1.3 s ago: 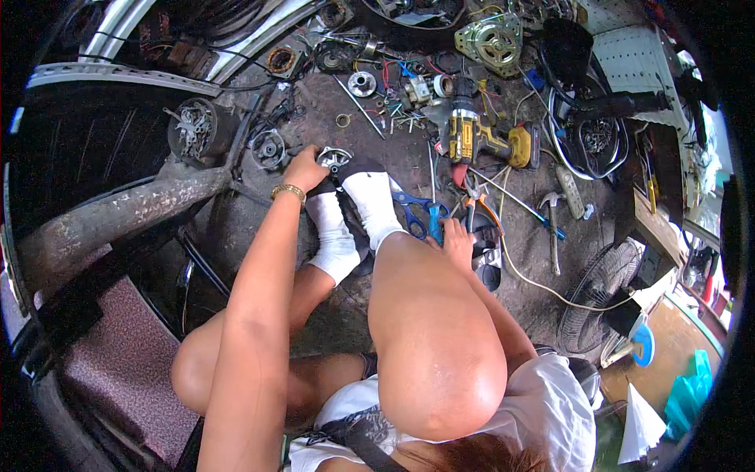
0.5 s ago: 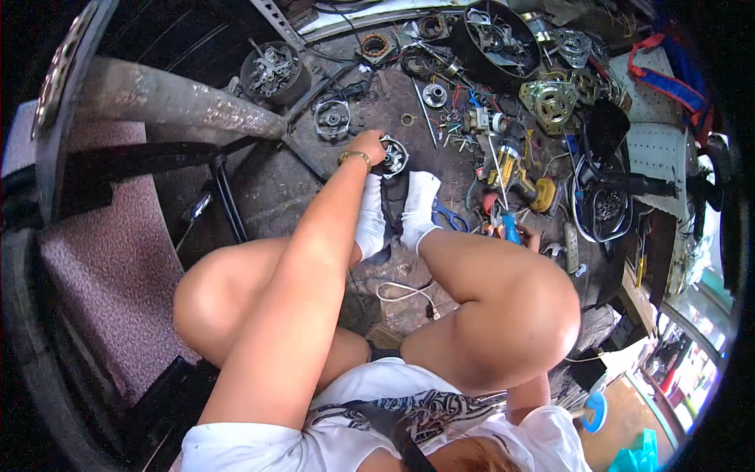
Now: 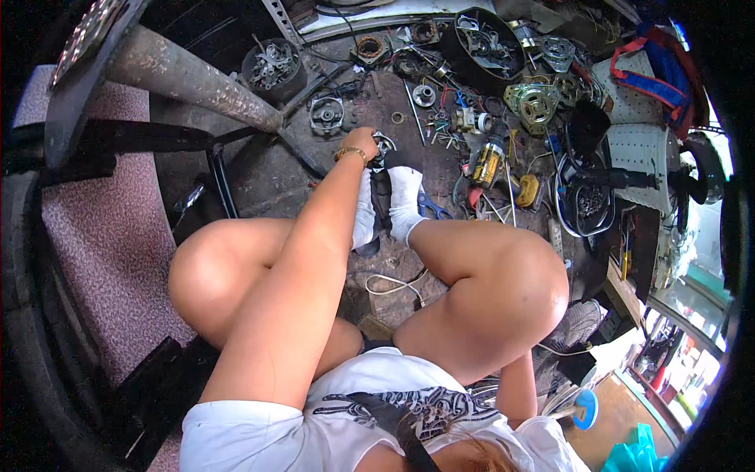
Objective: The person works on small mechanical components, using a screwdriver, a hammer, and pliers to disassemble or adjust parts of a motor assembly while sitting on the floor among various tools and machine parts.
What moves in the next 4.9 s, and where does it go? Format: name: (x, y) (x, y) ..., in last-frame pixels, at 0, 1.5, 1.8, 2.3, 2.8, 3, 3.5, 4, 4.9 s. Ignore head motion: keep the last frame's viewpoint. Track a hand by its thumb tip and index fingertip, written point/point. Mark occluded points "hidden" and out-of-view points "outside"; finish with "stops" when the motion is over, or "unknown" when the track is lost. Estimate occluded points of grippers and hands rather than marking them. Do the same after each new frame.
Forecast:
screwdriver with thick blue handle: (513, 210) (430, 60) (396, 46) (473, 160) (454, 143) (451, 139) (456, 145) (453, 148) (449, 154)
claw hammer: (552, 230) (552, 230) (552, 230) (548, 228) (544, 225) (531, 214) (530, 215) (522, 185) (470, 149)
left hand: (374, 142)/(375, 136) (446, 83)/(449, 64) (417, 66)/(417, 39) (471, 168)/(479, 151) (455, 152)/(449, 131) (451, 148)/(443, 126) (456, 153)/(454, 133) (453, 156)/(455, 140) (448, 165)/(450, 150)
right hand: (507, 249)/(515, 230) (480, 239)/(491, 234) (500, 260)/(519, 257) (531, 248)/(540, 248) (509, 227)/(519, 222) (502, 221)/(511, 218) (529, 232)/(534, 232) (529, 216)/(532, 213) (489, 178)/(484, 171)

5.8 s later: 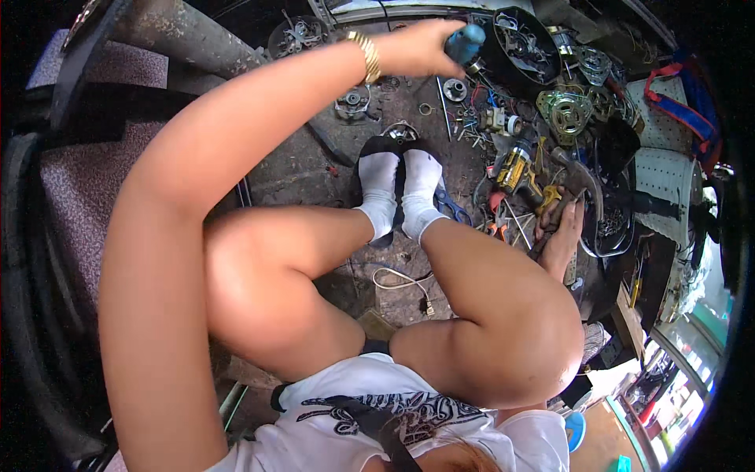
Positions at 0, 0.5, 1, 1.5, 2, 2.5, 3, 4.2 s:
screwdriver with thick blue handle: (460, 50) (411, 110) (395, 119) (398, 122) (395, 122) (400, 124) (418, 127) (396, 81)
claw hammer: (574, 191) (559, 169) (540, 158) (532, 148) (506, 133) (456, 122) (497, 98) (513, 73)
left hand: (465, 80)/(472, 51) (418, 123)/(424, 115) (403, 136)/(408, 128) (405, 139)/(408, 132) (401, 139)/(409, 130) (407, 143)/(414, 134) (422, 144)/(427, 135) (413, 95)/(410, 75)
right hand: (403, 158)/(401, 162) (553, 182)/(556, 171) (535, 172)/(537, 160) (532, 161)/(535, 148) (506, 148)/(509, 131) (456, 133)/(446, 104) (496, 114)/(500, 92) (518, 83)/(513, 74)

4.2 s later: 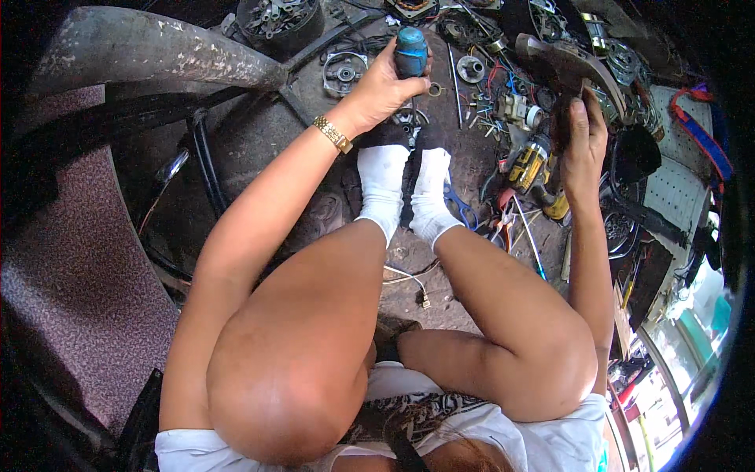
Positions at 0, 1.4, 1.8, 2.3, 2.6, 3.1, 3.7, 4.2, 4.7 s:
claw hammer: (571, 85) (510, 8) (500, 22) (478, 32) (547, 15) (548, 24) (526, 24) (507, 27) (519, 28)
left hand: (432, 83)/(430, 55) (427, 97)/(423, 72) (431, 96)/(430, 70) (425, 89)/(421, 66) (438, 89)/(437, 64) (439, 82)/(438, 59) (432, 81)/(436, 59) (429, 84)/(430, 58) (438, 90)/(444, 60)
right hand: (574, 98)/(562, 79) (527, 30)/(527, 12) (506, 46)/(503, 33) (494, 59)/(497, 59) (556, 42)/(559, 25) (557, 44)/(556, 30) (534, 46)/(533, 35) (518, 48)/(514, 37) (525, 50)/(523, 43)

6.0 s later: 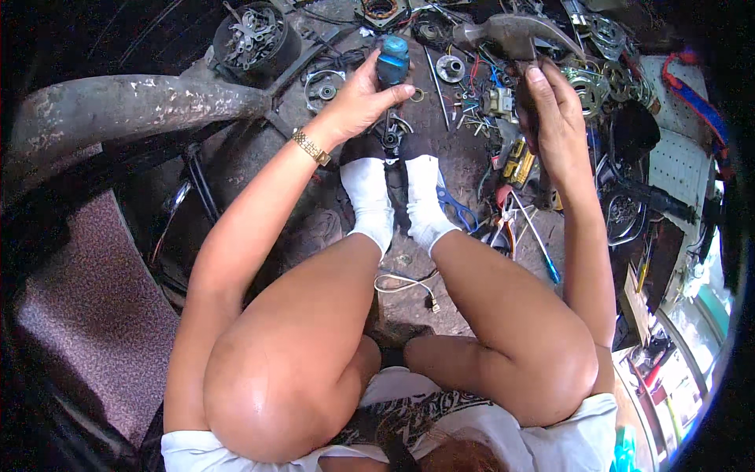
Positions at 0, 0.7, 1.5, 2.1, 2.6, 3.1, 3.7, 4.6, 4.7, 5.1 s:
screwdriver with thick blue handle: (393, 68) (413, 67) (421, 69) (501, 67) (480, 109) (450, 121) (445, 122) (416, 99) (416, 87) (388, 65)
claw hammer: (521, 57) (515, 52) (504, 12) (576, 24) (552, 54) (500, 60) (457, 63) (557, 76) stops
left hand: (416, 91)/(409, 61) (433, 91)/(427, 51) (436, 95)/(423, 54) (374, 133)/(362, 128) (384, 126)/(385, 116) (394, 112)/(416, 89) (453, 156)/(464, 117) (435, 123)/(430, 89) (429, 111)/(426, 76) (409, 81)/(401, 54)
right hand: (530, 68)/(516, 69) (516, 63)/(506, 63) (466, 22)/(476, 8) (536, 38)/(554, 31) (513, 81)/(532, 59) (464, 104)/(484, 72) (425, 126)/(450, 68) (557, 98)/(552, 78) (561, 103)/(557, 81) (564, 96)/(558, 73)

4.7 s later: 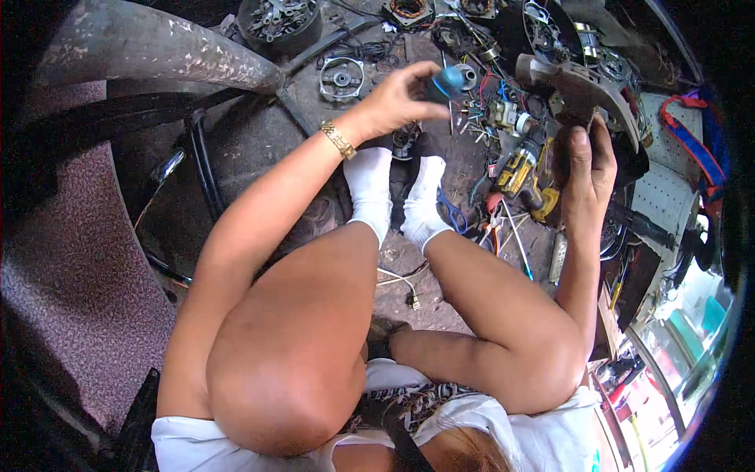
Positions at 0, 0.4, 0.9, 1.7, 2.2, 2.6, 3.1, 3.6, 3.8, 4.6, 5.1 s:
round metal motor end cap: (403, 142) (403, 142) (403, 142) (403, 142) (403, 142) (403, 142) (403, 142) (403, 142) (403, 142) (405, 143) (403, 119)
screwdriver with thick blue handle: (438, 87) (413, 62) (429, 80) (411, 58) (402, 63) (427, 96) (437, 108) (381, 58) (422, 74) (487, 208) (486, 162)
claw hammer: (576, 106) (577, 105) (561, 59) (579, 118) (515, 145) (516, 138) (508, 103) (492, 186) (465, 191) stops
left hand: (447, 112)/(448, 79) (432, 81)/(426, 55) (447, 105)/(445, 85) (433, 88)/(432, 66) (414, 94)/(422, 67) (427, 122)/(439, 107) (429, 123)/(441, 110) (390, 59)/(382, 39) (438, 92)/(426, 58) (410, 121)/(416, 116) (390, 119)/(388, 99)
right hand: (576, 125)/(571, 106) (579, 120)/(573, 99) (551, 77)/(548, 60) (580, 121)/(562, 113) (513, 148)/(509, 144) (515, 143)/(508, 142) (513, 125)/(511, 109) (489, 188)/(498, 176) (489, 164)/(490, 154) (484, 198)/(480, 145) (495, 178)/(484, 146)

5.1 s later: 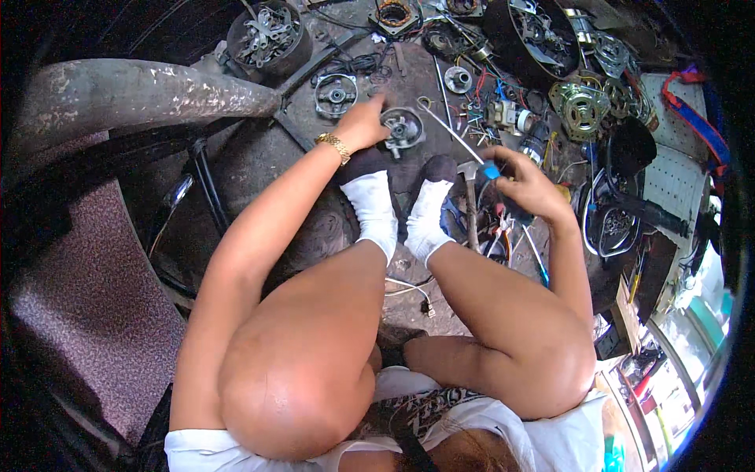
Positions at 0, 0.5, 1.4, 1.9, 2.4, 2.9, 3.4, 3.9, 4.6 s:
round metal motor end cap: (402, 129) (403, 149) (406, 143) (405, 143) (399, 148) (398, 142) (404, 142) (398, 154) hidden
screwdriver with thick blue handle: (486, 166) (494, 156) (472, 160) (467, 151) (462, 133) (451, 135) (463, 124) (476, 112) (465, 123)
claw hammer: (472, 198) (472, 198) (472, 198) (472, 198) (472, 198) (472, 198) (472, 198) (472, 198) (506, 187)
left hand: (389, 129)/(385, 109) (391, 147)/(379, 134) (400, 149)/(382, 137) (398, 149)/(380, 137) (393, 150)/(375, 141) (392, 150)/(376, 142) (397, 145)/(381, 134) (483, 140)/(484, 105) (481, 149)/(483, 135)
right hand: (496, 181)/(483, 150) (510, 182)/(503, 153) (495, 166)/(485, 156) (490, 149)/(480, 143) (484, 142)/(472, 127) (470, 145)/(461, 137) (441, 146)/(442, 144) (505, 71)/(512, 55) (500, 185)/(509, 173)

